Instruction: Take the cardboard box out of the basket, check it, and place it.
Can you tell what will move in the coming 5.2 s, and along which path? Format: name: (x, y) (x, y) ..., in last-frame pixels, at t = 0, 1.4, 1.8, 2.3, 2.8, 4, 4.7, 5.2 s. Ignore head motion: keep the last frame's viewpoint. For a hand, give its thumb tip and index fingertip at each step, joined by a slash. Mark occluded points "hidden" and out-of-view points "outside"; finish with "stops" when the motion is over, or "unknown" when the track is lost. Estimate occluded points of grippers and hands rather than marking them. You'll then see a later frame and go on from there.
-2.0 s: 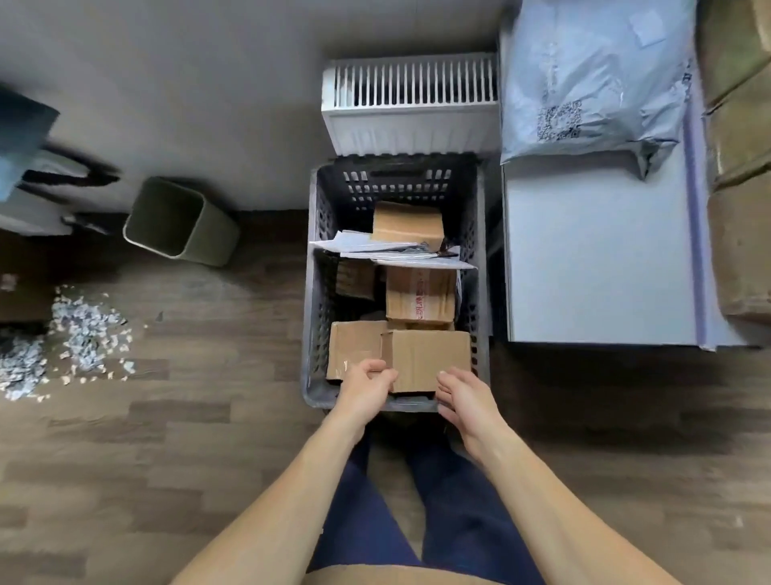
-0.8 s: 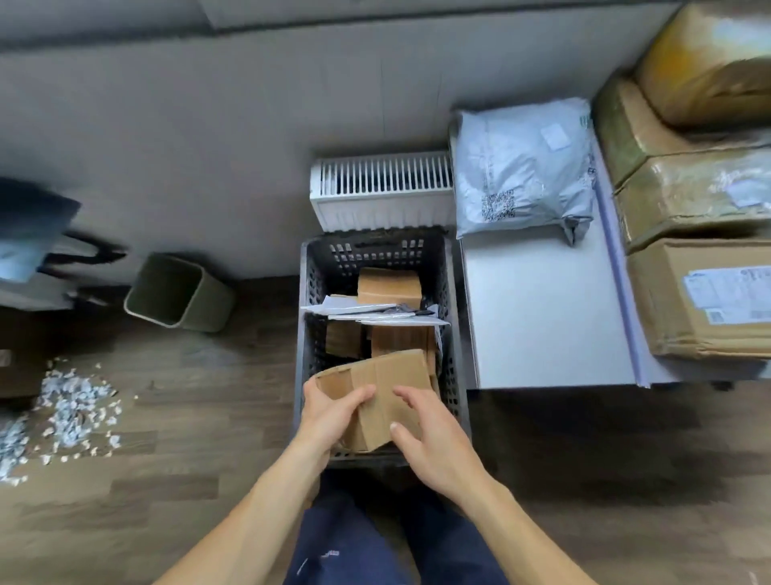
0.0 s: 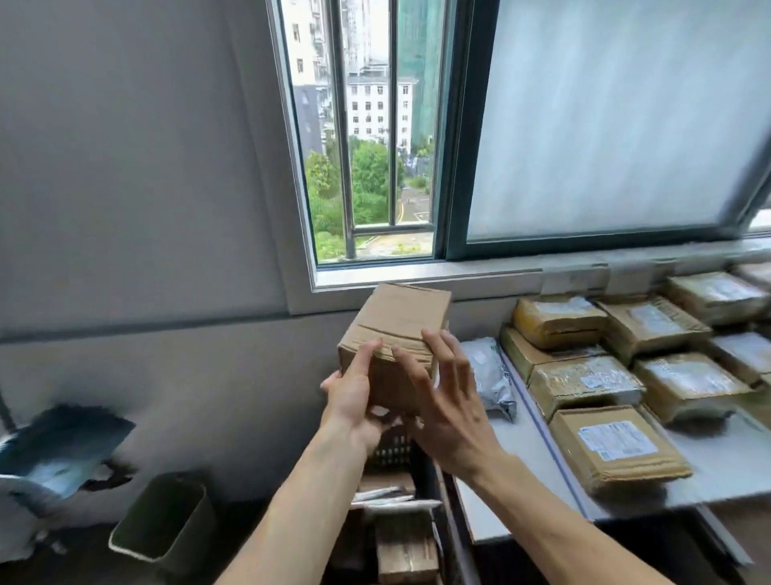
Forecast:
small brown cardboard box with shipping label: (395, 341) outside outside outside outside (376, 66) (545, 149) outside
left hand: (385, 337)/(368, 354) outside outside outside outside outside (555, 88)/(503, 76) outside
right hand: (408, 416)/(402, 343) outside outside outside outside (415, 29)/outside (603, 126)/(616, 15) outside

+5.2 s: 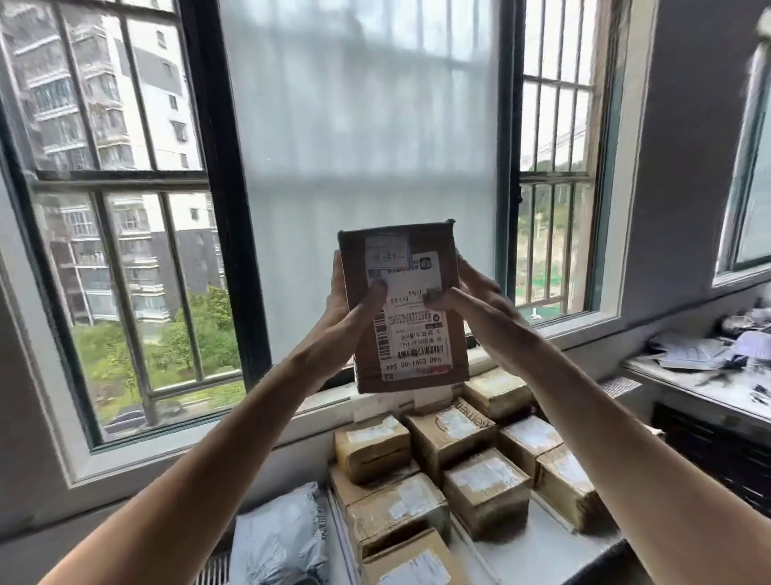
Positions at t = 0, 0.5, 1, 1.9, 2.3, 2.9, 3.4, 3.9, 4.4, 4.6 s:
small brown cardboard box with shipping label: (402, 306) (555, 291) (607, 268) (577, 317) (548, 386) (523, 411) stops
left hand: (396, 284)/(365, 252) (551, 271)/(520, 245) (600, 254)/(571, 238) (586, 295)/(542, 297) (534, 377)/(530, 391) (505, 408)/(503, 415) (510, 402)/(494, 413) (532, 428)/(517, 436) (511, 525)/(504, 530) outside
right hand: (430, 299)/(429, 236) (584, 284)/(581, 234) (627, 259)/(622, 231) (589, 316)/(585, 308) (559, 384)/(563, 391) (534, 408)/(548, 413) (537, 402)/(551, 416) (555, 422)/(553, 431) (523, 499)/(519, 511) outside

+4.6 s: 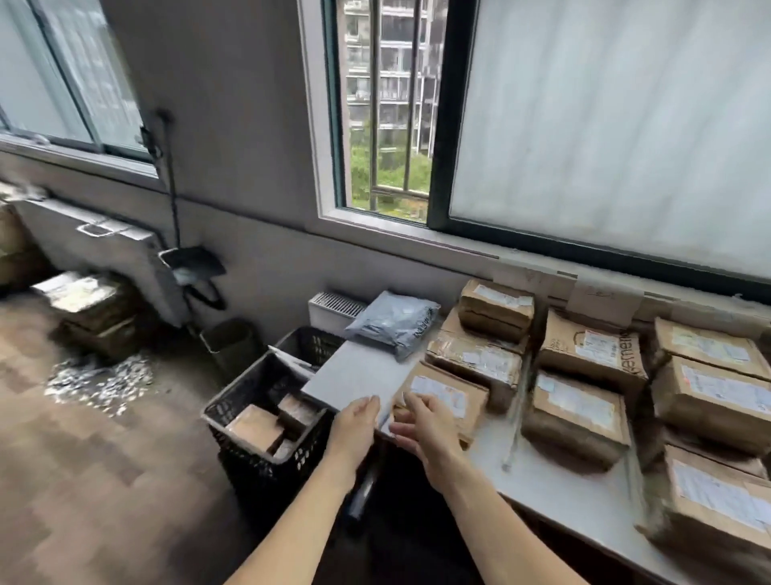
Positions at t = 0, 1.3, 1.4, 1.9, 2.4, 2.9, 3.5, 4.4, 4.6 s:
cardboard box with red-lettered tape: (298, 411) (298, 411) (298, 411) (298, 411) (304, 405) (284, 386) (283, 305) (282, 61) (267, 57)
left hand: (376, 402)/(386, 413) (251, 362)/(253, 370) (257, 364)/(258, 373) (271, 391)/(271, 398) (287, 400)/(287, 399) (267, 378)/(267, 379) (263, 302)/(262, 304) (233, 28)/(261, 27) (228, 26)/(285, 29)
right hand: (407, 396)/(401, 402) (257, 377)/(256, 384) (260, 377)/(261, 385) (276, 396)/(295, 406) (294, 405)/(314, 420) (277, 392)/(294, 401) (267, 314)/(301, 293) (254, 78)/(308, 33) (251, 63)/(303, 17)

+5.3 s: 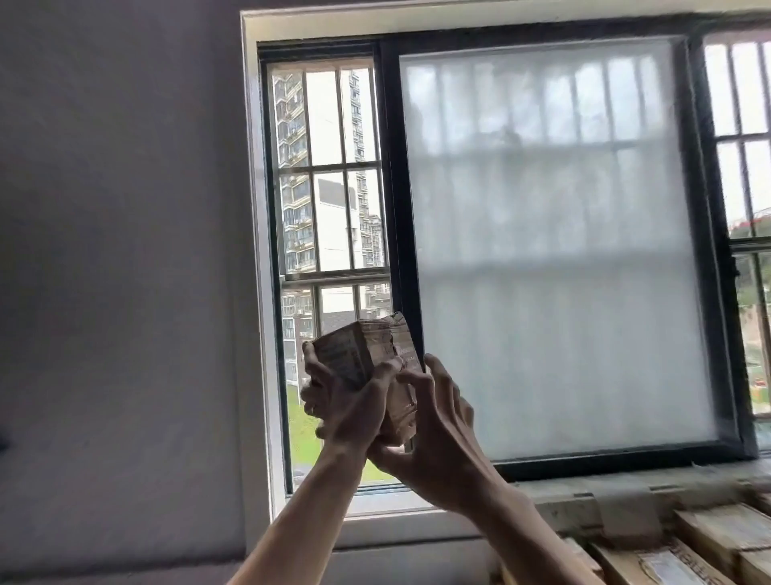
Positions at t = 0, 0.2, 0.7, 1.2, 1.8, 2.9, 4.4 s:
cardboard box with red-lettered tape: (367, 374) (374, 375) (413, 357) (413, 343) (401, 342) (623, 370) (695, 503)
left hand: (401, 365)/(316, 337) (414, 368)/(322, 340) (375, 347)/(351, 330) (376, 339)/(389, 322) (369, 339)/(385, 322) (581, 367)/(602, 364) (652, 519)/(657, 532)
right hand: (366, 449)/(396, 369) (374, 422)/(407, 380) (437, 393)/(465, 369) (451, 389)/(467, 357) (436, 385)/(457, 356) (667, 422)/(680, 401) (697, 530)/(706, 542)

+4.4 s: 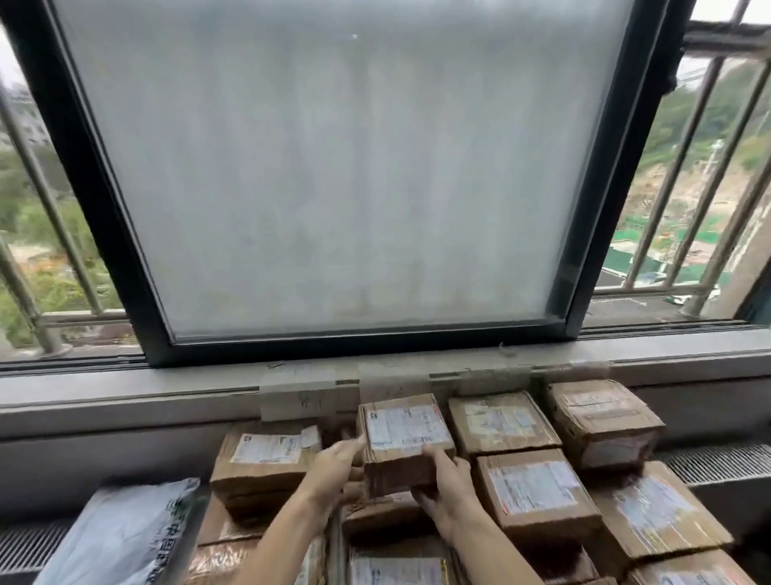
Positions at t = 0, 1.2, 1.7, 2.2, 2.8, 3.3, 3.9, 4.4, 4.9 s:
left hand: (364, 442)/(372, 451) outside unknown
right hand: (420, 451)/(432, 456) outside outside outside outside outside outside outside outside

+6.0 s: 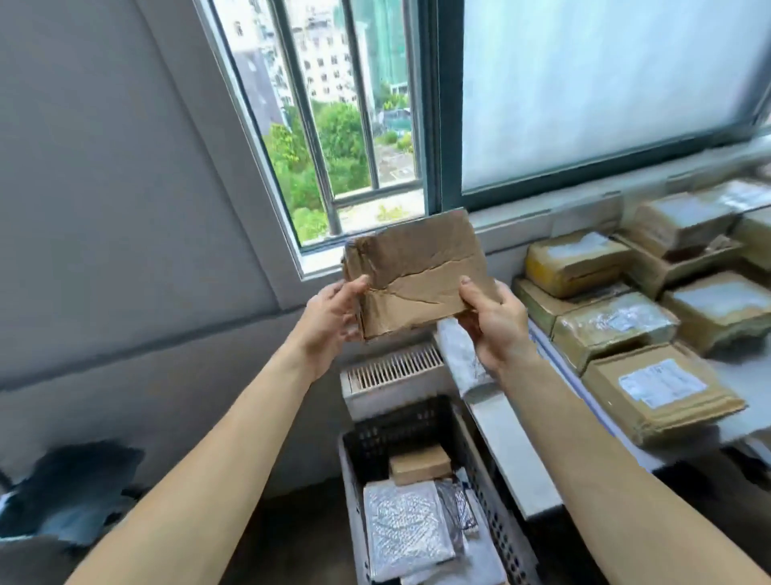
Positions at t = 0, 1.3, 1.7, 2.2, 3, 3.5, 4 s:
flat creased cardboard box with side label: (419, 273) outside outside (437, 37) (416, 101) outside outside
left hand: (369, 283)/(374, 291) outside outside/(420, 8) (364, 1)/outside (430, 26)/(383, 92) outside outside
right hand: (457, 287)/(463, 285) (390, 115)/outside (427, 80)/outside (502, 97)/outside (438, 103)/(467, 19) (488, 0)/outside outside

